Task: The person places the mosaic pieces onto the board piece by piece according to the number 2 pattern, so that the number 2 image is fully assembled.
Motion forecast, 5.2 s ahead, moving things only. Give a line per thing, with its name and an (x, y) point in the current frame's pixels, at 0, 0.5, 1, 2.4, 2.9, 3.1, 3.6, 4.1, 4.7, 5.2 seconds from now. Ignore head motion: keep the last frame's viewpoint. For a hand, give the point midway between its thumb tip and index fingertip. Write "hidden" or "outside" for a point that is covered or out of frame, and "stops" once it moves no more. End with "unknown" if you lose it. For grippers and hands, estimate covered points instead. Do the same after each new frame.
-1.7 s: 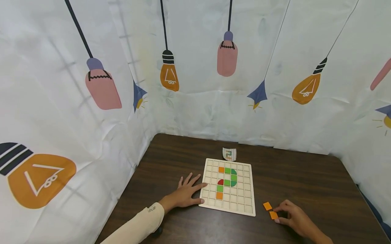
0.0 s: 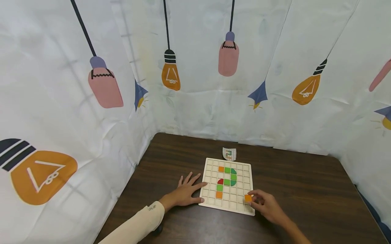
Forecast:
orange square mosaic tile: (248, 198) (236, 195) (229, 194) (226, 196) stops
right hand: (244, 202) (232, 198) (224, 198) (220, 199) (220, 199) (220, 199) (220, 199) (221, 199) (244, 198) (260, 203)

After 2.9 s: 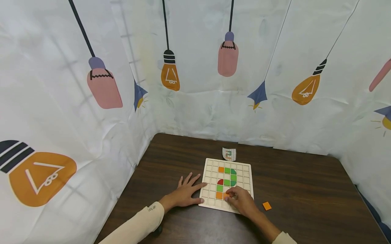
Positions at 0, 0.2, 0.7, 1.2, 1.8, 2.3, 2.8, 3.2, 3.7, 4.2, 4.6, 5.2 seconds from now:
orange square mosaic tile: (267, 206) (267, 206) (267, 206) (267, 206) (267, 206) (267, 206) (267, 206) (267, 205) (267, 204) (266, 202) (263, 203) (251, 201)
right hand: (220, 199) (219, 199) (220, 199) (221, 199) (244, 199) (260, 203) (260, 208) (261, 208) (261, 208) (259, 206) (255, 206) (245, 204)

